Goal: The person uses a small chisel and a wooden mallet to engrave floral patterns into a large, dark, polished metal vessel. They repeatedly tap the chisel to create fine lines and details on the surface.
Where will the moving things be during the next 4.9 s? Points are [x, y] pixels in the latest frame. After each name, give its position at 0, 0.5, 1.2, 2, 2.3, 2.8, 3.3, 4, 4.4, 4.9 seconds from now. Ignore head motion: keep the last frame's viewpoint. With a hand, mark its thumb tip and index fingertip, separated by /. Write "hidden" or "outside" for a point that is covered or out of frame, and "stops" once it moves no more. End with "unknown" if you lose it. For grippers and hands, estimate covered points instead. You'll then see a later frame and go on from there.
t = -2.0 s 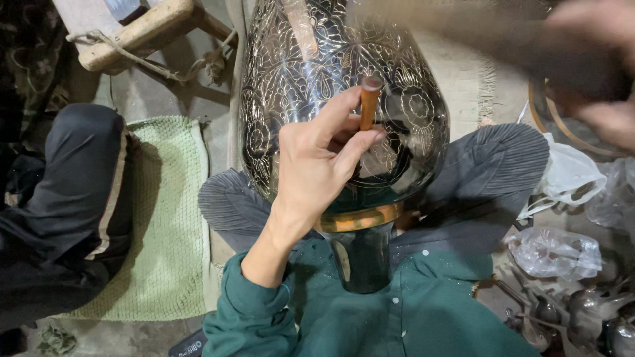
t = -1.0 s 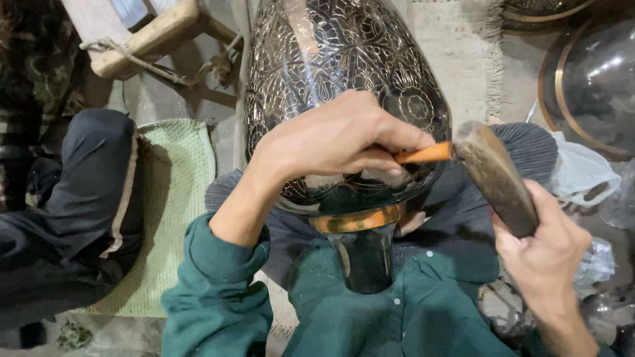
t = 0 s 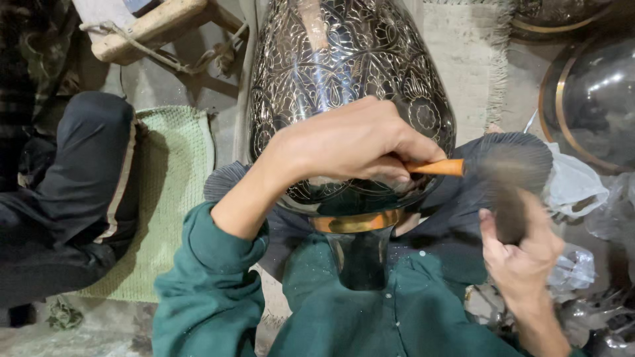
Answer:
small orange-handled chisel: [435, 168] [395, 130] [364, 114] [385, 124] [419, 144] [433, 166] [422, 153] [411, 151] [377, 135] [382, 136]
flat wooden mallet stick: [506, 196] [533, 107] [485, 113] [518, 132] [487, 180] [500, 201] [566, 168] [509, 134] [488, 131] [420, 131]
left hand: [408, 188]/[445, 162] [387, 156]/[398, 115] [377, 139]/[361, 86] [390, 151]/[395, 102] [404, 167]/[441, 126] [411, 187]/[454, 157] [408, 181]/[441, 145] [396, 172]/[423, 137] [377, 149]/[386, 110] [350, 158]/[332, 146]
right hand: [484, 212]/[516, 193] [546, 162]/[543, 98] [552, 143]/[526, 86] [537, 189]/[543, 135] [498, 220]/[517, 182] [501, 223]/[526, 210] [526, 208]/[576, 171] [521, 184]/[528, 139] [532, 183]/[529, 120] [545, 135]/[482, 65]

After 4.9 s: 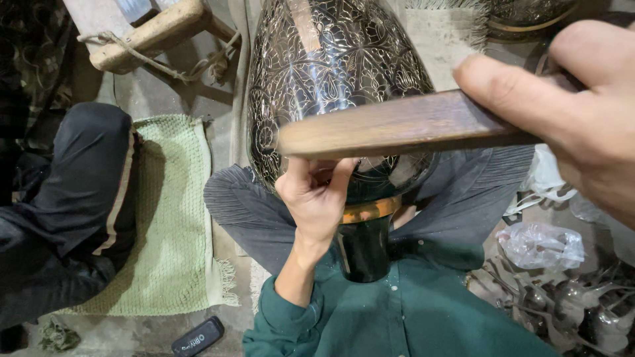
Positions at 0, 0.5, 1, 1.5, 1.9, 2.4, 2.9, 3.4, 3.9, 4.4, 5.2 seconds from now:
small orange-handled chisel: [381, 131] [385, 131] [390, 131] [413, 140] [416, 146] [416, 154] [421, 179] [423, 158] [396, 141] [357, 136] [322, 156]
flat wooden mallet stick: [417, 124] [396, 121] [478, 144] [524, 163] [498, 180] [546, 177] [493, 213] [553, 205] [492, 158] [469, 104] [402, 101]
left hand: [349, 154]/[331, 144] [352, 154]/[337, 145] [389, 155]/[397, 110] [403, 165]/[429, 126] [407, 170]/[433, 133] [401, 174]/[432, 140] [396, 190]/[437, 173] [401, 178]/[433, 153] [390, 161]/[408, 127] [358, 150]/[349, 120] [349, 152]/[314, 143]
right hand: [534, 121]/[474, 58] [528, 107]/[476, 61] [515, 191]/[516, 129] [513, 191]/[543, 158] [496, 208]/[522, 176] [501, 200]/[534, 188] [494, 224]/[517, 212] [490, 214]/[519, 200] [521, 203]/[524, 155] [535, 123]/[519, 65] [521, 119]/[483, 62]

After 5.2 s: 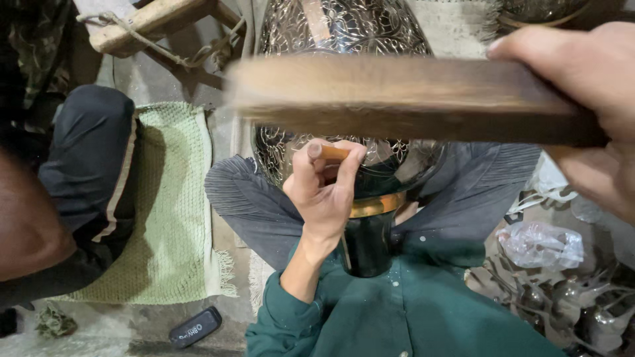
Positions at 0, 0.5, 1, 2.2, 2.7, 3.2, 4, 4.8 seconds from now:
small orange-handled chisel: [331, 153] [355, 132] [396, 124] [411, 137] [392, 138] [374, 139] [365, 122] [416, 139]
flat wooden mallet stick: [417, 99] [489, 124] [499, 143] [501, 141] [464, 119] [494, 95] [482, 119] [551, 125]
left hand: [359, 149]/[324, 139] [371, 143]/[358, 110] [391, 150]/[408, 104] [405, 156]/[426, 114] [374, 150]/[362, 138] [376, 148]/[375, 124] [378, 139]/[365, 104] [404, 160]/[430, 125]
right hand: [540, 123]/[505, 62] [582, 154]/[549, 94] [524, 191]/[532, 148] [550, 179]/[543, 134] [557, 144]/[536, 84] [554, 147]/[546, 72] [549, 153]/[528, 103] [543, 178]/[549, 149]

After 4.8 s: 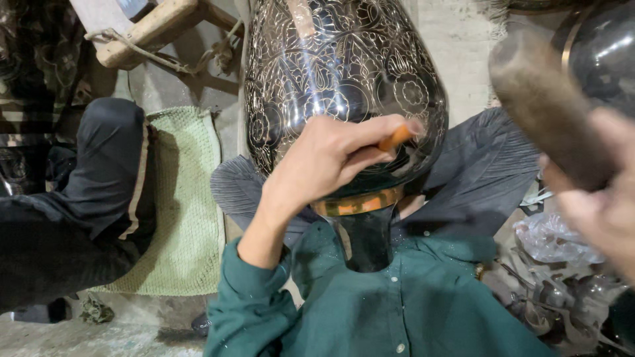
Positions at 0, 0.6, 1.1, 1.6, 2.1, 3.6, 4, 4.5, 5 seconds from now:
small orange-handled chisel: [398, 137] [402, 141] [415, 160] [392, 138] [377, 132] [360, 138] [396, 139] [415, 169] [399, 123]
flat wooden mallet stick: [554, 111] [542, 154] [492, 184] [491, 160] [541, 111] [482, 110] [505, 151] [500, 196] [464, 163]
left hand: [388, 159]/[410, 122] [391, 163]/[411, 127] [398, 175]/[425, 148] [380, 161]/[400, 130] [373, 153]/[384, 119] [365, 149]/[364, 134] [388, 161]/[400, 128] [387, 186]/[417, 165] [391, 150]/[410, 101]
right hand: [547, 170]/[552, 138] [522, 182]/[558, 154] [499, 216]/[517, 185] [494, 193]/[510, 164] [556, 162]/[563, 99] [553, 134]/[535, 75] [541, 183]/[552, 145] [494, 204]/[522, 189] [488, 209]/[497, 169]

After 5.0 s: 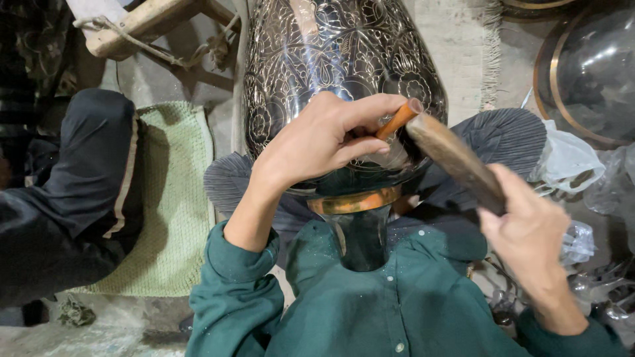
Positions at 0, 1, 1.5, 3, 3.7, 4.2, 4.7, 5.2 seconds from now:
small orange-handled chisel: [398, 120] [357, 129] [358, 129] [426, 166] [431, 158] [417, 148] [378, 146] [344, 145]
flat wooden mallet stick: [458, 162] [471, 142] [482, 104] [485, 192] [561, 206] [493, 170] [490, 140] [448, 135]
left hand: [390, 147]/[410, 97] [373, 141]/[358, 109] [363, 143]/[358, 112] [403, 179]/[435, 159] [409, 173]/[442, 150] [398, 164]/[416, 141] [370, 147]/[368, 133] [357, 153]/[345, 138]
right hand: [482, 207]/[490, 168] [504, 189]/[509, 137] [563, 133]/[550, 76] [489, 213]/[516, 196] [483, 213]/[504, 214] [508, 212]/[533, 184] [556, 167]/[558, 105] [542, 170]/[517, 107]

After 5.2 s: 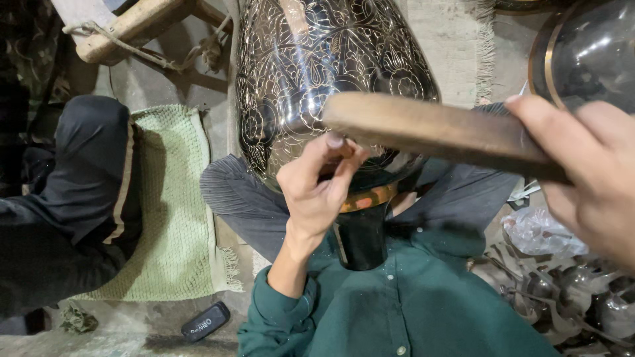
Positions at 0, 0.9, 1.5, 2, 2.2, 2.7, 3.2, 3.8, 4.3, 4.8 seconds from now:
small orange-handled chisel: [341, 146] [365, 129] [365, 139] [387, 142] [410, 144] [419, 143] [425, 151] [386, 143] [360, 146] [336, 150]
flat wooden mallet stick: [446, 132] [483, 118] [493, 111] [498, 151] [501, 155] [484, 172] [521, 177] [492, 132] [422, 183] [451, 116]
left hand: [355, 153]/[342, 138] [363, 143]/[364, 115] [373, 144]/[366, 128] [385, 152]/[394, 117] [402, 162]/[424, 123] [401, 164]/[423, 142] [403, 165]/[439, 141] [380, 158]/[393, 134] [359, 162]/[348, 156] [356, 147]/[340, 140]
right hand: [543, 165]/[516, 102] [567, 139]/[543, 92] [557, 144]/[546, 91] [562, 173]/[559, 126] [543, 185]/[568, 153] [494, 207]/[510, 176] [502, 187]/[549, 162] [568, 162]/[568, 109] [548, 173]/[512, 125] [547, 138]/[519, 89]

